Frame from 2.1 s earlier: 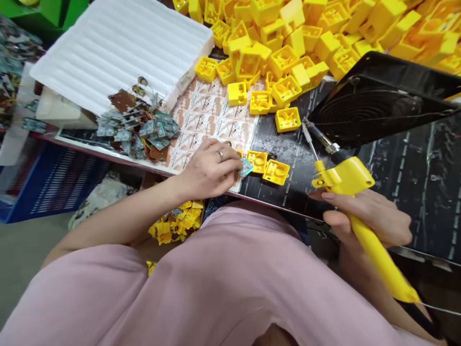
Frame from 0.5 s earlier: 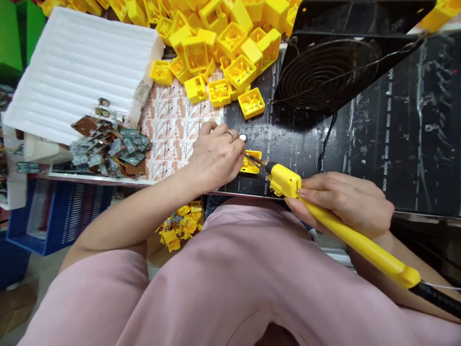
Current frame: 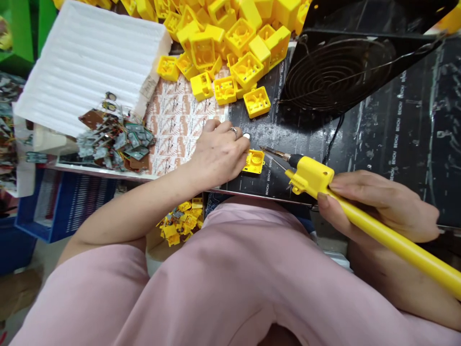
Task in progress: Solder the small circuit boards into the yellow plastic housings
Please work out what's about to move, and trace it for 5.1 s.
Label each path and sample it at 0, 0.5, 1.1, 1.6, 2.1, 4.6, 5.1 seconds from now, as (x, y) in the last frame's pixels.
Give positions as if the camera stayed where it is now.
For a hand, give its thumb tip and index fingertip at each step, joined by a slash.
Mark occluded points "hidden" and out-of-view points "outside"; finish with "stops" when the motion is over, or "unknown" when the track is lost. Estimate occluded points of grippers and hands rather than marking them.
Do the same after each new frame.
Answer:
yellow plastic housing: hidden (230, 148) (238, 153) (234, 150) (230, 147) hidden hidden
left hand: (245, 150)/(240, 151) (238, 144)/(235, 145) (242, 150)/(239, 154) (243, 150)/(239, 153) (239, 144)/(240, 144) (136, 210)/(137, 190) (240, 228)/(255, 216)
right hand: (314, 193)/(321, 189) (306, 197)/(320, 195) (307, 194)/(317, 199) (312, 188)/(326, 173) (317, 191)/(347, 174) unknown

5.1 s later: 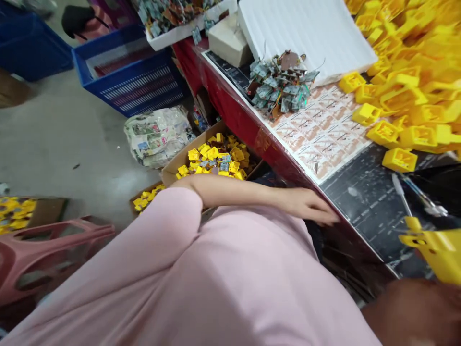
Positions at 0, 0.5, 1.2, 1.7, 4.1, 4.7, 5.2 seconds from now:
yellow soldering iron: hidden outside (421, 178) (410, 236) outside (391, 182) (406, 197)
yellow plastic housing: hidden hidden hidden hidden (406, 160) (372, 182) (378, 194)
yellow plastic housing: hidden hidden hidden hidden (365, 166) (336, 168) (343, 172)
left hand: (329, 223)/(336, 226) outside (442, 180)/(436, 197) (423, 244)/(423, 254) (372, 160)/(371, 156) (327, 168)/(344, 165) (341, 183)/(349, 172)

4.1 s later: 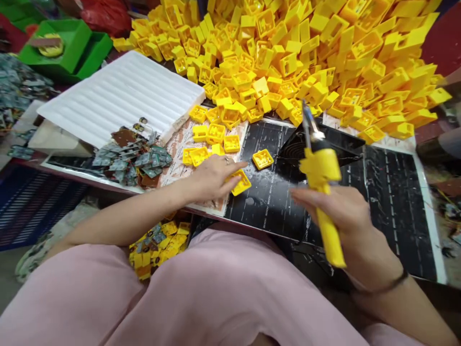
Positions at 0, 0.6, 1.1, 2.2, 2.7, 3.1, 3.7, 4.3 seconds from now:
yellow soldering iron: (321, 185) (265, 181) (275, 192) (274, 190) (275, 192) (250, 187) (269, 185) (268, 182)
yellow plastic housing: (262, 160) (255, 190) (260, 202) stops
yellow plastic housing: (241, 183) (227, 194) (234, 194) (230, 191) (236, 194) (237, 193) (245, 195) (245, 195)
yellow plastic housing: (200, 158) (200, 158) (200, 158) hidden (215, 188) (215, 193) (227, 192) (227, 192)
yellow plastic housing: hidden hidden hidden hidden (272, 206) (286, 205) stops
left hand: (240, 177)/(246, 165) (223, 197)/(234, 183) (238, 203)/(241, 187) (229, 202)/(226, 181) (231, 205)/(230, 166) (213, 196)/(228, 181) (163, 131)/(168, 129) (146, 116)/(147, 119)
right hand: (295, 199)/(296, 190) (253, 198)/(259, 186) (257, 210)/(258, 198) (258, 206)/(257, 198) (254, 212)/(258, 196) (241, 202)/(237, 193) (253, 204)/(249, 190) (247, 199)/(249, 186)

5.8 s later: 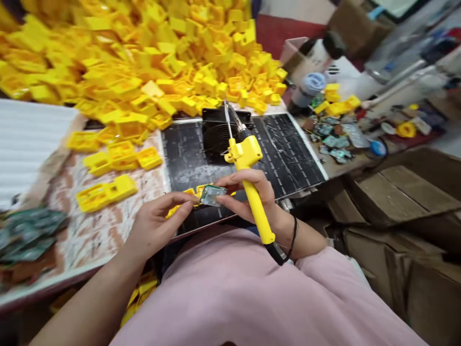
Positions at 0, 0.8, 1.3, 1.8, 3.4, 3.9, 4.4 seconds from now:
yellow soldering iron: (248, 173) hidden hidden (224, 175) hidden (199, 194) (179, 191)
small green circuit board: hidden hidden hidden outside (171, 209) (174, 209) hidden
left hand: (191, 203)/(196, 202) (45, 232)/(61, 226) outside outside (163, 192)/(160, 202) (162, 200)/(164, 205) (145, 223)/(151, 221)

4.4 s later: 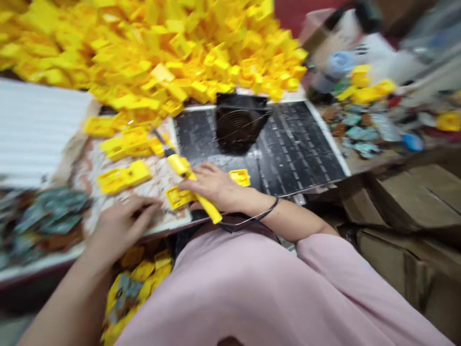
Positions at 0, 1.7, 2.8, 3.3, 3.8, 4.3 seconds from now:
yellow soldering iron: (189, 179) hidden (238, 197) (224, 210) (230, 202) (236, 195)
left hand: (157, 207)/(162, 205) (169, 197)/(172, 196) (168, 197)/(170, 198) (173, 201)/(174, 203) stops

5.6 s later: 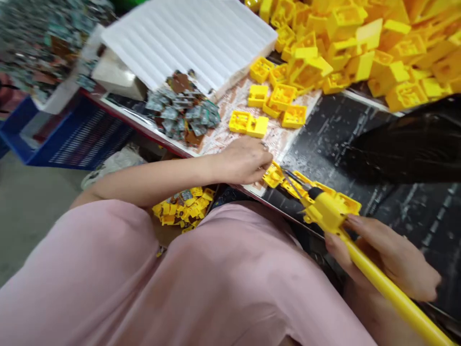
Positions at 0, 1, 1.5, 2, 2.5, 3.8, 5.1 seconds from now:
yellow soldering iron: hidden (330, 228) (340, 217) (351, 205) (365, 190) (390, 205) (380, 260)
small green circuit board: hidden hidden hidden (206, 69) (302, 181) (333, 198) hidden
left hand: (264, 169)/(261, 170) (264, 170)/(260, 171) (204, 76)/(197, 75) (212, 44)/(210, 51) (326, 162)/(307, 163) (327, 181)/(333, 176) (285, 176)/(278, 177)

